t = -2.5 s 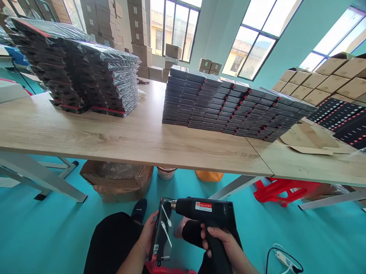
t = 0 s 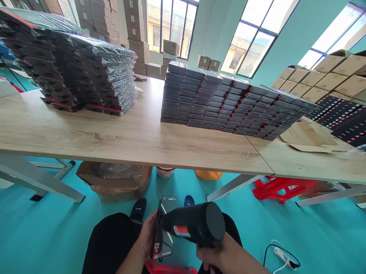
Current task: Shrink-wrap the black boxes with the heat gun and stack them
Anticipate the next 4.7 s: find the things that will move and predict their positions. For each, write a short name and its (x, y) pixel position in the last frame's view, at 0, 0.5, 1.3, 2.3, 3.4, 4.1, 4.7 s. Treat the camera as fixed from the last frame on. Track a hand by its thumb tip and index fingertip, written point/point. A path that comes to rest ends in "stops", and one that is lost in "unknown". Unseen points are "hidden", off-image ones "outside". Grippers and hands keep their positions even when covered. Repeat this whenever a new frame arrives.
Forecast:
black cable box: (164, 228) (163, 227) hidden (154, 216) (152, 217) (158, 225) (164, 232)
black heat gun: (193, 225) (201, 223) (205, 231) (199, 231) (213, 225) (205, 227) (201, 204)
right hand: (199, 251)/(200, 252) (211, 252)/(208, 249) (206, 264)/(204, 260) (196, 256)/(193, 256) (214, 244)/(208, 240) (203, 251)/(198, 244) (200, 223)/(198, 228)

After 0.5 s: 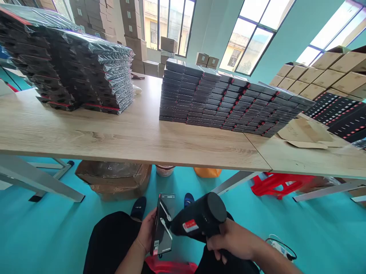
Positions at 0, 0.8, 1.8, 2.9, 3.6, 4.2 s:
black cable box: (163, 225) hidden (154, 214) (152, 215) (158, 223) (163, 229)
black heat gun: (200, 219) (204, 227) (198, 228) (212, 221) (204, 223) (199, 201)
right hand: (209, 246)/(207, 244) (205, 259)/(203, 255) (195, 251)/(193, 251) (212, 239)/(206, 236) (202, 246)/(197, 239) (199, 220)/(197, 224)

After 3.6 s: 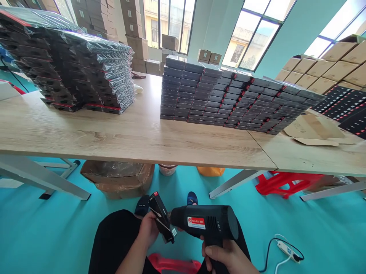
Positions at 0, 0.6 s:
black cable box: (161, 221) (166, 227)
black heat gun: (206, 223) (201, 200)
right hand: (204, 246)/(199, 239) (201, 219)/(199, 224)

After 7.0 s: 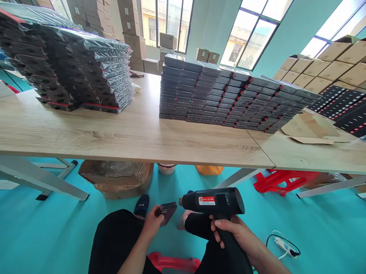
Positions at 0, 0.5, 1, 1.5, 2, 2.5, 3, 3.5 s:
black cable box: (166, 212) (166, 214) (169, 209) (167, 210) (167, 214) (167, 218) (161, 225) (156, 227)
black heat gun: (213, 204) (200, 212) (212, 203) (204, 205) (206, 212) (211, 203) (198, 219) (209, 227)
right hand: (215, 220)/(210, 219) (201, 236)/(197, 229) (215, 219)/(212, 218) (203, 228)/(200, 225) (210, 227)/(207, 226) (207, 223)/(204, 222) (200, 247)/(198, 245) (214, 250)/(210, 247)

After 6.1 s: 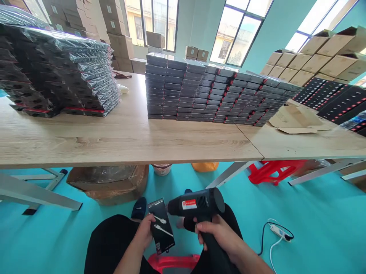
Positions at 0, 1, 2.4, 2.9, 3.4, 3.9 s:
black cable box: hidden (151, 227) (157, 227) (148, 218) (158, 221) (153, 229)
black heat gun: (197, 205) (199, 212) (196, 192) (185, 226) (194, 210) (182, 209)
right hand: (197, 227)/(194, 226) (201, 233)/(199, 230) (196, 213)/(195, 211) (192, 249)/(191, 246) (193, 239)/(193, 234) (188, 236)/(186, 231)

